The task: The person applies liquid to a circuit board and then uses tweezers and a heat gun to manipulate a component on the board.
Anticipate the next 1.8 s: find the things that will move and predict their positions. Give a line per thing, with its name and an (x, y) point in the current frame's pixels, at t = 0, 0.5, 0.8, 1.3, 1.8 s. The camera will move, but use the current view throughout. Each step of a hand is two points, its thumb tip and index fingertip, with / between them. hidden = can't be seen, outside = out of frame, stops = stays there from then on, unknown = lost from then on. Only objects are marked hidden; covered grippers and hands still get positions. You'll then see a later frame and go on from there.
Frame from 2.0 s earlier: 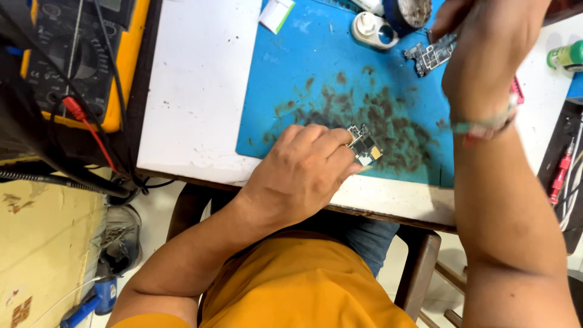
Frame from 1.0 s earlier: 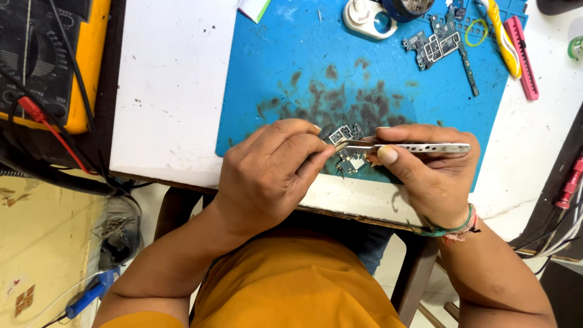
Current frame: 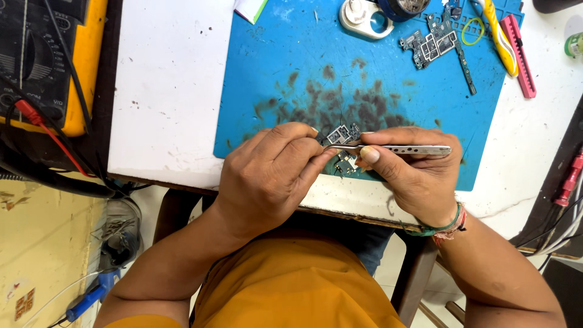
metal tweezers: (392, 149) (417, 143) (410, 148) (386, 171) (376, 183)
left hand: (330, 154)/(316, 149) (347, 188)/(332, 124) (335, 187)/(340, 123) (339, 186)/(342, 115) (337, 181)/(341, 116)
right hand: (370, 153)/(367, 137) (389, 143)/(388, 132) (383, 148)/(386, 136) (358, 163)/(362, 154) (351, 168)/(353, 160)

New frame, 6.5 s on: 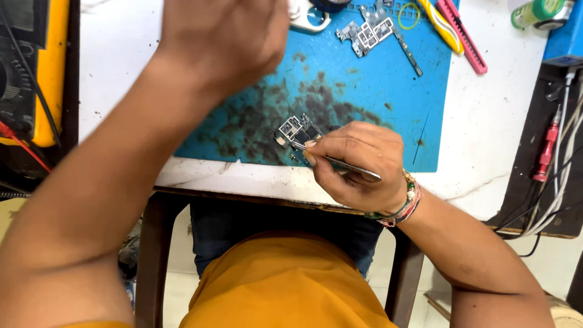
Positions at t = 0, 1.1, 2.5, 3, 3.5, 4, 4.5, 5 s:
metal tweezers: (337, 162) (341, 148) (347, 138) (350, 137) (364, 130) (370, 117) (366, 118) (355, 127)
dark brown bottle with needle tip: hidden hidden hidden hidden (316, 25) (197, 65) (214, 84) (214, 82)
left hand: (249, 26)/(255, 25) (297, 170)/(276, 128) (294, 149)/(277, 108) unknown
right hand: (316, 153)/(314, 147) (315, 141)/(319, 134) (320, 129)/(323, 122) (325, 135)/(328, 132) (336, 128)/(337, 124) (342, 112)/(344, 108) (338, 115)/(340, 111) (325, 125)/(328, 119)

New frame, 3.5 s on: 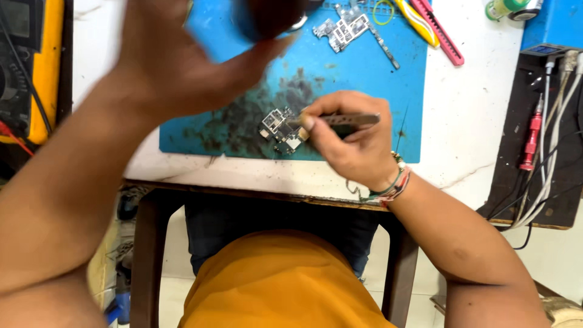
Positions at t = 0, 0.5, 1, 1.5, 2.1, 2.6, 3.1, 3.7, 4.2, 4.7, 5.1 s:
metal tweezers: (334, 120) (341, 108) (337, 110) (326, 118) (309, 125) stops
dark brown bottle with needle tip: (269, 15) (172, 61) (189, 79) (189, 77) (77, 53) stops
left hand: (236, 55)/(230, 13) (141, 87)/(156, 59) (149, 88)/(172, 72) (150, 96)/(169, 67) (107, 94)/(29, 48) unknown
right hand: (308, 119)/(309, 116) (313, 104)/(316, 101) (310, 107)/(313, 104) (298, 117)/(300, 112) (283, 127)/(283, 116) (285, 129)/(285, 120) stops

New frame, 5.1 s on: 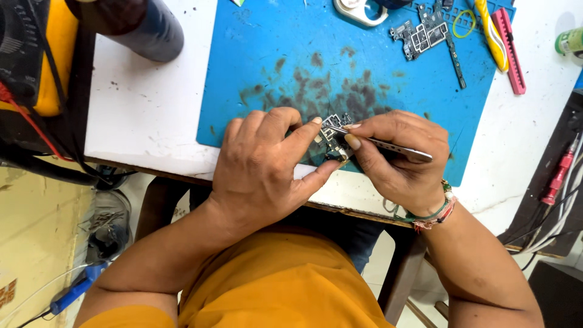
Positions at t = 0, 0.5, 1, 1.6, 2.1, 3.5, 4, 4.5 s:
small circuit board with a gold patch: (335, 138) (335, 138) (334, 138) (334, 138) (334, 138) (346, 143) stops
metal tweezers: (381, 144) (381, 142) (381, 143) (380, 143) (381, 141) (392, 150) stops
right hand: (351, 136)/(355, 127) (350, 137)/(354, 126) (351, 136)/(355, 127) (351, 137)/(355, 126) (352, 135)/(355, 125) (365, 145)/(366, 139) (366, 146)/(368, 141) (368, 143)/(369, 135)

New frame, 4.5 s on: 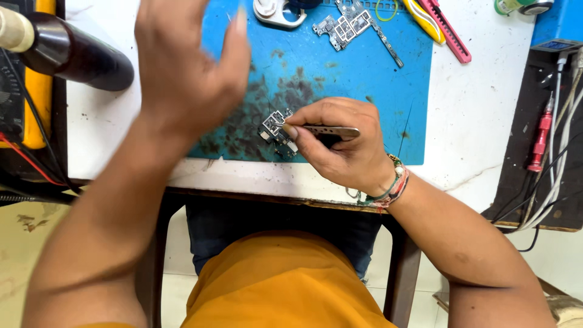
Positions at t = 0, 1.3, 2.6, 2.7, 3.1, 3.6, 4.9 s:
metal tweezers: (319, 129) (338, 103) (320, 127) (320, 126) (317, 131) (315, 133) (316, 135)
right hand: (293, 129)/(291, 122) (317, 106)/(322, 95) (293, 126)/(293, 116) (293, 126)/(293, 116) (294, 127)/(292, 117) stops

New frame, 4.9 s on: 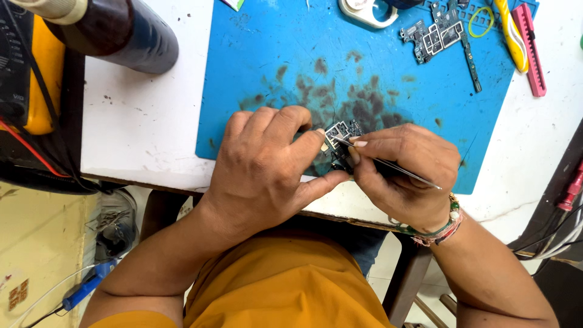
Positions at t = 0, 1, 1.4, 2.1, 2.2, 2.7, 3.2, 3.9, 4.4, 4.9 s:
small circuit board with a gold patch: (341, 145) (340, 144) (340, 144) (340, 144) (340, 144) (340, 144) (340, 143) (345, 148) (329, 152) (328, 136)
metal tweezers: (389, 164) (389, 164) (388, 164) (385, 167) (387, 167) (386, 166) (387, 167) (420, 142) (423, 129) (404, 154)
right hand: (357, 149)/(362, 143) (358, 150)/(362, 145) (360, 151)/(362, 146) (357, 153)/(359, 147) (357, 152)/(359, 147) (356, 150)/(360, 146) (359, 152)/(363, 146) (386, 130)/(395, 125) (384, 127)/(393, 121) (367, 138)/(380, 136)

